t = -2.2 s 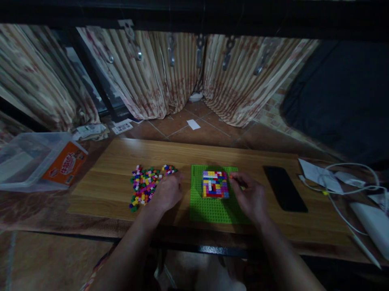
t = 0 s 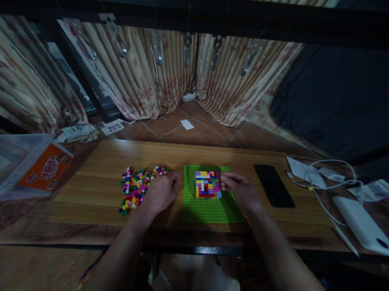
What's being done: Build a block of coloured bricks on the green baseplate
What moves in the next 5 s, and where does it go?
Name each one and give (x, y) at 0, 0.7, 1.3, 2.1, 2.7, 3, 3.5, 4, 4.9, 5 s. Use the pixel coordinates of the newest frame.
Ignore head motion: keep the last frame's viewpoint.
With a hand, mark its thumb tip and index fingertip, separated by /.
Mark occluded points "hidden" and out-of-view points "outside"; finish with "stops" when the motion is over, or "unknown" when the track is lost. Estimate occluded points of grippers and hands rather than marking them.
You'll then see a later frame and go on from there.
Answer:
left hand: (177, 182)/(179, 183) (176, 183)/(178, 184) (176, 183)/(179, 184) (177, 184)/(180, 185) (175, 183)/(179, 185) (173, 181)/(176, 182) (154, 175)/(158, 171) (169, 175)/(172, 177) (210, 191)/(207, 196) (212, 193)/(207, 198)
right hand: (221, 177)/(221, 176) (218, 180)/(219, 179) (219, 182)/(215, 182) (215, 178)/(217, 176) (215, 177)/(216, 174) (220, 172)/(217, 173) (211, 179)/(209, 177) (211, 179)/(210, 177) (207, 196)/(203, 189) (208, 198)/(204, 196)

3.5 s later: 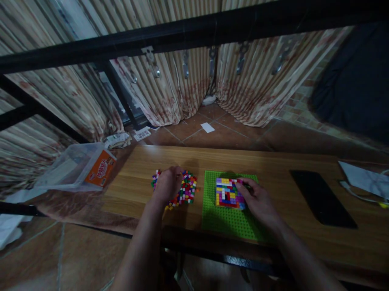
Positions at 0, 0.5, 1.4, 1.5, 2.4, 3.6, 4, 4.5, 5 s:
left hand: (179, 177)/(183, 174) (194, 178)/(196, 180) (239, 197)/(235, 201) (241, 198)/(235, 203) (219, 185)/(218, 189) (209, 182)/(209, 186) (191, 176)/(193, 179) (195, 191)/(201, 191) (206, 186)/(210, 188)
right hand: (237, 184)/(235, 181) (237, 184)/(236, 181) (234, 201)/(230, 194) (236, 204)/(231, 201) (241, 190)/(241, 192) (240, 184)/(238, 188) (242, 183)/(239, 189) (245, 180)/(242, 191) (249, 178)/(243, 185)

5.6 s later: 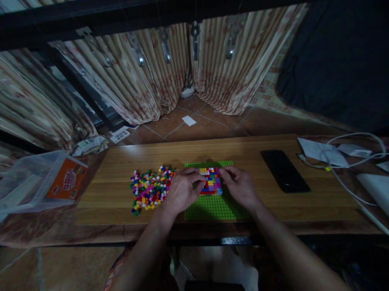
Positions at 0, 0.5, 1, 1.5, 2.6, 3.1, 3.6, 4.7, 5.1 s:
small magenta brick: hidden (206, 184) (205, 182) (206, 183) (206, 186) (205, 185) hidden (219, 180) (213, 181)
left hand: (204, 183)/(207, 184) (203, 182)/(205, 184) (201, 180)/(203, 180) (201, 182)/(202, 179) (146, 191)/(151, 190) (141, 197)/(145, 195) (142, 191)/(146, 189) (196, 182)/(195, 187) (196, 182)/(195, 185)
right hand: (220, 170)/(218, 174) (210, 185)/(206, 186) (208, 185)/(206, 186) (209, 186)/(206, 187) stops

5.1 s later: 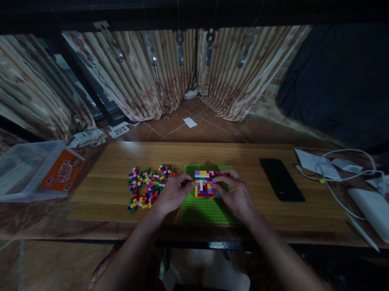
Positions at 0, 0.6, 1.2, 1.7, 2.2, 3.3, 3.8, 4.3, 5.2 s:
left hand: (195, 184)/(195, 186) (194, 185)/(194, 188) (193, 185)/(193, 188) (179, 178)/(180, 181) (131, 172)/(128, 173) unknown
right hand: (214, 184)/(212, 183) (213, 181)/(216, 173) (210, 177)/(213, 171) (211, 179)/(213, 172) (211, 178)/(214, 172) (132, 213)/(137, 213) (147, 200)/(147, 201) (168, 198)/(166, 194) (218, 184)/(217, 182)

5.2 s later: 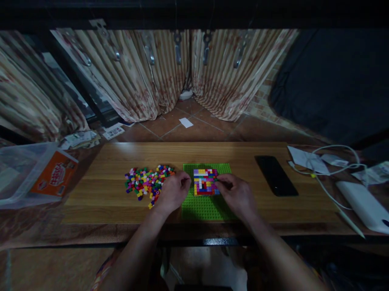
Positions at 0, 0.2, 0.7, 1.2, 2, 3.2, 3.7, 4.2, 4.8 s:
small yellow brick: hidden hidden hidden hidden hidden hidden hidden (199, 184) (208, 183)
left hand: (189, 181)/(192, 185) (189, 181)/(191, 185) (187, 181)/(189, 183) (186, 181)/(189, 184) (160, 177)/(162, 181) (146, 195)/(151, 193) (151, 190)/(155, 190) (196, 186)/(200, 187) (203, 183)/(205, 182)
right hand: (217, 182)/(216, 179) (215, 181)/(214, 179) (217, 179)/(217, 178) (214, 176)/(215, 175) (214, 178)/(214, 176) (213, 179)/(214, 177) (215, 176)/(214, 176) (215, 180)/(211, 177) (211, 184)/(207, 185)

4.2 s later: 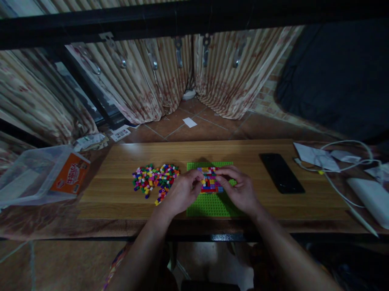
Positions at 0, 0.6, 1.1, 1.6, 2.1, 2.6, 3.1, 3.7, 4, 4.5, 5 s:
small yellow brick: (202, 182) (211, 180) (213, 180) (213, 180) (210, 181) (208, 181) (209, 182) (211, 182) stops
left hand: (200, 183)/(204, 184) (207, 181)/(209, 180) (197, 178)/(199, 175) (197, 179)/(199, 175) (197, 179)/(198, 176) (203, 181)/(206, 183) (205, 183)/(211, 181) (207, 185)/(214, 181) (210, 186)/(214, 182) stops
right hand: (218, 177)/(214, 175) (214, 181)/(211, 182) (214, 181)/(211, 181) (213, 179)/(213, 176) (211, 177)/(212, 170) (210, 181)/(209, 181) (213, 180)/(211, 181) (215, 181)/(211, 181) (216, 180)/(214, 179) (216, 177)/(218, 168) (215, 177)/(218, 168)

